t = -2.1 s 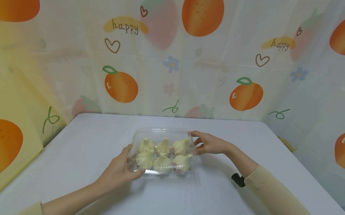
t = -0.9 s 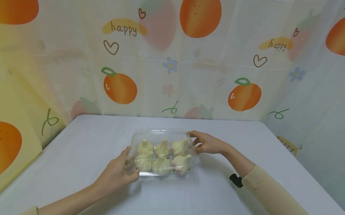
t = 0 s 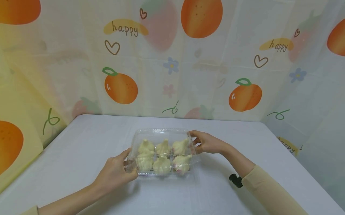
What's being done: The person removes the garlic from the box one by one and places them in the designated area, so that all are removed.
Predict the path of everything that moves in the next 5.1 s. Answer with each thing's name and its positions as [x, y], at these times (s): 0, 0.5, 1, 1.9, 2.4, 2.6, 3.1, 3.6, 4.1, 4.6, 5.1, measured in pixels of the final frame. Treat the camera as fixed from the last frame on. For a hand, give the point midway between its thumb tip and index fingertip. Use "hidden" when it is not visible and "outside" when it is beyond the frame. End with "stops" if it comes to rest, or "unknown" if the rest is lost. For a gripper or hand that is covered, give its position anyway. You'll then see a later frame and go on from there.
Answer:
left hand: [130, 159] [130, 159] [129, 159] [130, 158] [129, 159] [129, 159] [129, 159] [125, 157] [125, 157] [126, 149] [128, 134]

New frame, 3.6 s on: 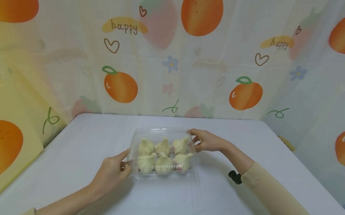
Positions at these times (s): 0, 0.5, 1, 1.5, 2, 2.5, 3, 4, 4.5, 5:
left hand: [126, 157] [125, 156] [126, 148] [128, 134] [128, 123] [131, 122] [132, 125] [133, 131] stops
right hand: [187, 140] [188, 140] [186, 139] [184, 139] [186, 135] [187, 132] [185, 134] [183, 140] [182, 141] [181, 143]

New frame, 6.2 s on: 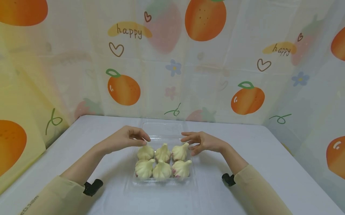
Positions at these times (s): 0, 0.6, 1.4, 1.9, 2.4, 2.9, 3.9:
white garlic bulb: [144, 169] [144, 169] [144, 170] [144, 170] [144, 167] [145, 159] [134, 135]
left hand: [145, 142] [147, 160] [149, 165] [148, 164] [148, 161] [148, 153] [132, 129]

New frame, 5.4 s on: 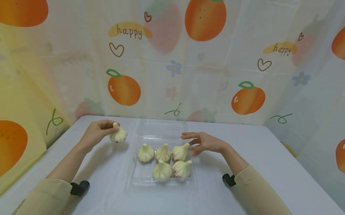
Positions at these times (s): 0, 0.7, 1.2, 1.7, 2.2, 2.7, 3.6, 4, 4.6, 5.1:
white garlic bulb: [118, 134] [119, 141] [119, 143] [118, 142] [119, 142] stops
left hand: [117, 126] [118, 135] [118, 136] [118, 137] [118, 136] [117, 135] [116, 129] [121, 123] [149, 134] [159, 148]

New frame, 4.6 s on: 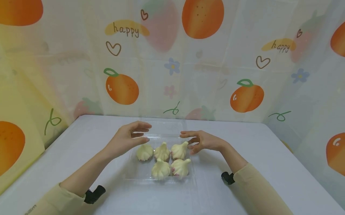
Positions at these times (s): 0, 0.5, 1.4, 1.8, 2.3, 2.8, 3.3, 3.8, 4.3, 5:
white garlic bulb: [161, 170] [161, 170] [161, 170] [161, 170] [160, 170] [160, 170] [161, 169] [160, 164] [156, 156] [144, 140]
left hand: [147, 133] [158, 147] [161, 164] [159, 165] [158, 166] [159, 166] [159, 164] [158, 160] [153, 151] [139, 135]

